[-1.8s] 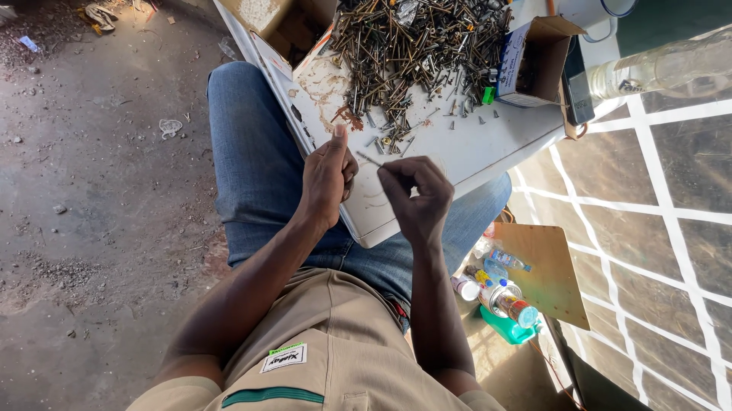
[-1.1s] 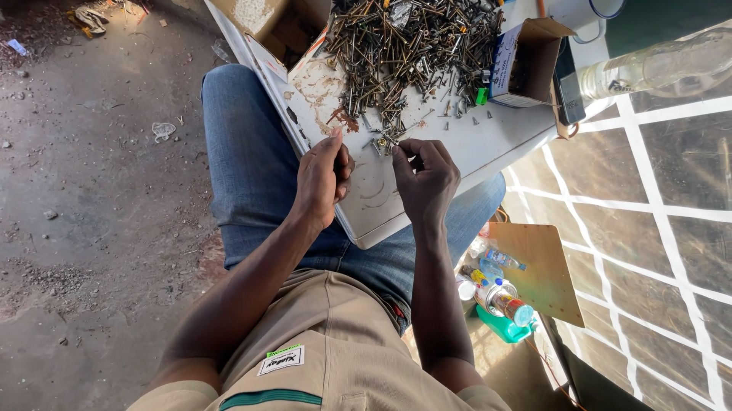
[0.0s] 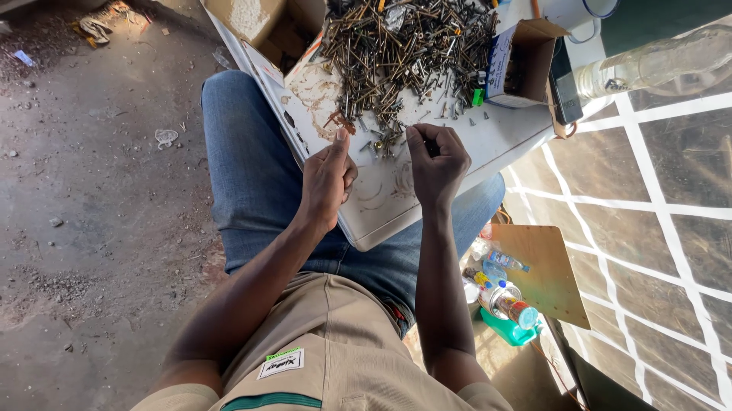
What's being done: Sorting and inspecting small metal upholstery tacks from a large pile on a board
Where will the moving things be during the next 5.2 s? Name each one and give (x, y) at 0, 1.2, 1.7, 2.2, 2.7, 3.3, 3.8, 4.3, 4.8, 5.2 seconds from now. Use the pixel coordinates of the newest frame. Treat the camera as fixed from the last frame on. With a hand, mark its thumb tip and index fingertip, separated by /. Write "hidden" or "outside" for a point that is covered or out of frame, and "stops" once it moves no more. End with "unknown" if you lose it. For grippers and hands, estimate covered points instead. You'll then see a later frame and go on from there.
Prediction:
thin metal drill bit: (399, 124) (405, 136) (392, 138) (408, 122) (396, 147) (428, 133) (419, 133) (423, 130) (398, 138) (394, 138)
left hand: (343, 130)/(347, 170) (365, 133)/(363, 171) (350, 127)/(368, 155) (361, 133)/(364, 163) (359, 130)/(379, 153) (361, 133)/(365, 164) stops
right hand: (416, 126)/(417, 129) (419, 131)/(418, 137) (403, 134)/(406, 139) (422, 118)/(424, 123) (409, 141)/(411, 145) (444, 127)/(444, 133) (434, 129)/(436, 134) (438, 126)/(439, 132) (409, 133)/(412, 136) (406, 134)/(409, 136)

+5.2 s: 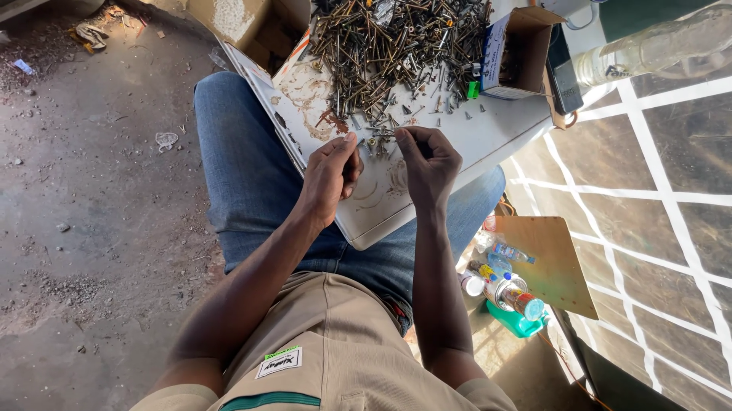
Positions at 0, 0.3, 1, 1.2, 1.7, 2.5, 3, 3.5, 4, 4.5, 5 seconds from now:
thin metal drill bit: (384, 135) (389, 142) (385, 136) (390, 139) (398, 141) (390, 145) (380, 153) (415, 130) (395, 140) (410, 115) (379, 94)
right hand: (396, 130)/(400, 132) (403, 138)/(405, 141) (397, 129)/(401, 133) (405, 133)/(407, 136) (413, 136)/(413, 139) (403, 139)/(406, 142) (394, 147)/(396, 151) (433, 124)/(431, 130) (409, 134)/(409, 138) (427, 107)/(426, 111) (395, 86)/(394, 85)

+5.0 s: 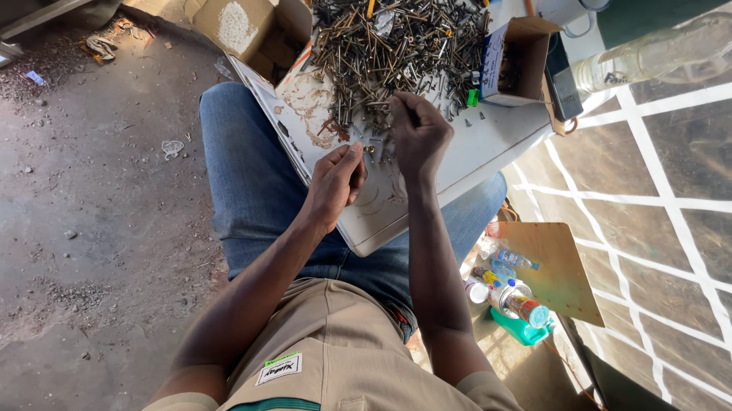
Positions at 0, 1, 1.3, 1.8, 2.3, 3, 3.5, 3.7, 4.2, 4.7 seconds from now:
thin metal drill bit: (380, 103) (355, 102) (363, 129) (354, 107) (349, 143) (351, 119) (346, 113) (337, 113) (349, 123) (348, 143)
left hand: (355, 142)/(361, 172) (354, 142)/(363, 170) (324, 131)/(352, 155) (339, 135)/(348, 161) (337, 134)/(353, 155) (333, 138)/(352, 160) (327, 134)/(345, 162) (323, 136)/(342, 162) (325, 137)/(346, 160) (332, 133)/(344, 159)
right hand: (395, 95)/(395, 95) (366, 102)/(367, 99) (377, 128)/(378, 123) (369, 108)/(366, 104) (359, 137)/(359, 132) (363, 115)/(364, 112) (359, 110)/(358, 105) (353, 108)/(350, 104) (359, 116)/(360, 115) (356, 132)/(356, 127)

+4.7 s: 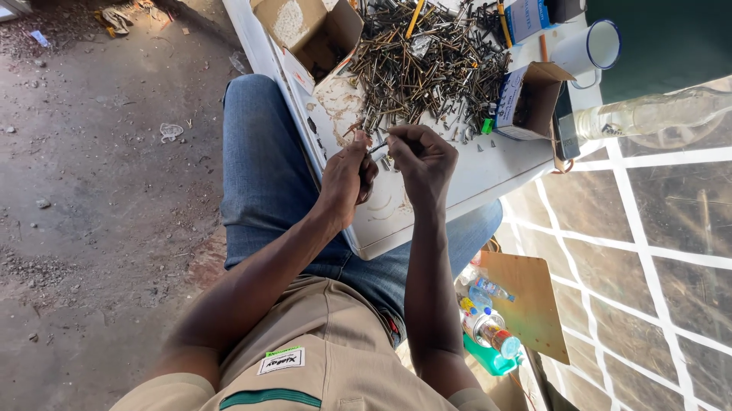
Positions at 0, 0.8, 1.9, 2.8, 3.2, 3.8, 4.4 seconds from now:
thin metal drill bit: (379, 146) (380, 139) (387, 136) (384, 91) (390, 104) (393, 84) (387, 144)
left hand: (362, 135)/(369, 162) (348, 133)/(368, 155) (347, 134)/(360, 160) (356, 135)/(363, 169) (348, 132)/(366, 163) (358, 137)/(361, 169) (357, 136)/(376, 159)
right hand: (388, 137)/(389, 133) (389, 132)/(392, 128) (400, 132)/(401, 129) (394, 91)/(395, 85) (402, 101)/(403, 98) (402, 83)/(406, 74) (402, 141)/(408, 138)

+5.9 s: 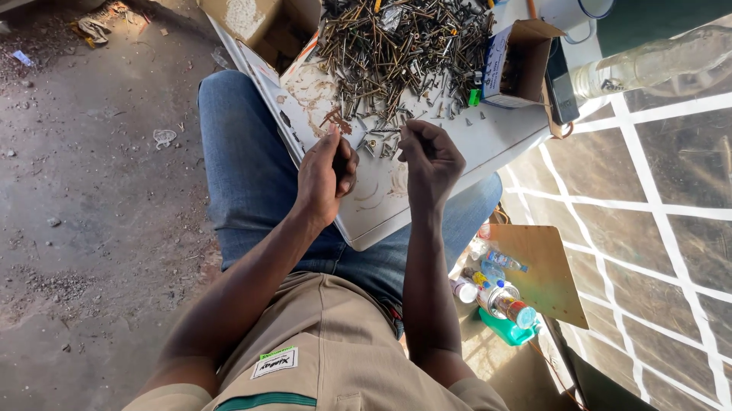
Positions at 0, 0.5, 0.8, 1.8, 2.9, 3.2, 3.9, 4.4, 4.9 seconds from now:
thin metal drill bit: (389, 131) (390, 127) (369, 147) (370, 151) (376, 147) (385, 133) (380, 150) (417, 143) (401, 149)
handful of small dark tacks: (340, 166) (342, 164) (344, 159) (350, 166) (355, 166) (353, 166) (347, 167) (343, 167) (354, 163)
left hand: (332, 126)/(345, 154) (334, 128)/(355, 153) (334, 123)/(358, 147) (347, 126)/(359, 156) (354, 131)/(361, 164) (344, 125)/(352, 157) (366, 134)/(368, 167) (349, 142)/(355, 158) (355, 132)/(369, 155)
right hand: (405, 130)/(409, 124) (407, 123)/(408, 123) (383, 143)/(389, 140) (380, 147)/(385, 145) (391, 145)/(394, 142) (402, 130)/(402, 130) (391, 145)/(396, 144) (434, 143)/(437, 139) (419, 150)/(422, 143)

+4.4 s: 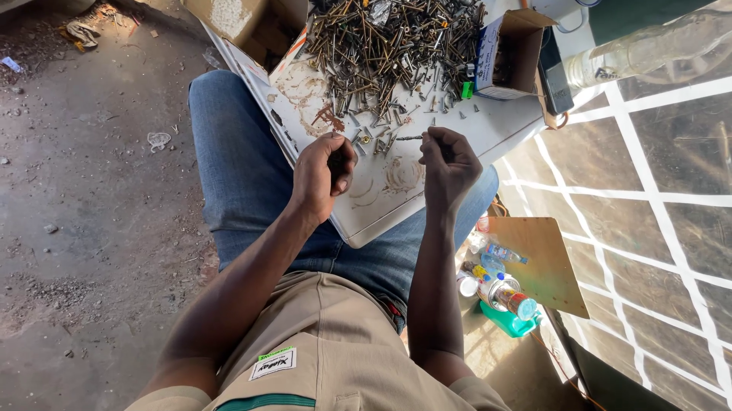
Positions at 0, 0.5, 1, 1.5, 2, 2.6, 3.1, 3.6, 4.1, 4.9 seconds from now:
thin metal drill bit: (409, 138) (394, 144) (412, 121) (416, 102) (387, 93) (390, 101) (387, 104) (381, 124) (388, 109) (383, 120)
left hand: (341, 139)/(348, 155) (347, 129)/(361, 151) (348, 127)/(350, 160) (349, 129)/(347, 161) (350, 129)/(349, 162) (346, 130)/(354, 158) (347, 131)/(355, 160) (335, 124)/(360, 143) (336, 126)/(345, 155) (337, 122)/(357, 146)
right hand: (426, 137)/(429, 133) (411, 145)/(414, 137) (427, 122)/(431, 118) (433, 102)/(437, 101) (401, 89)/(406, 86) (406, 100)/(409, 96) (401, 101)/(404, 99) (395, 123)/(400, 118) (404, 103)/(407, 101) (399, 116)/(403, 114)

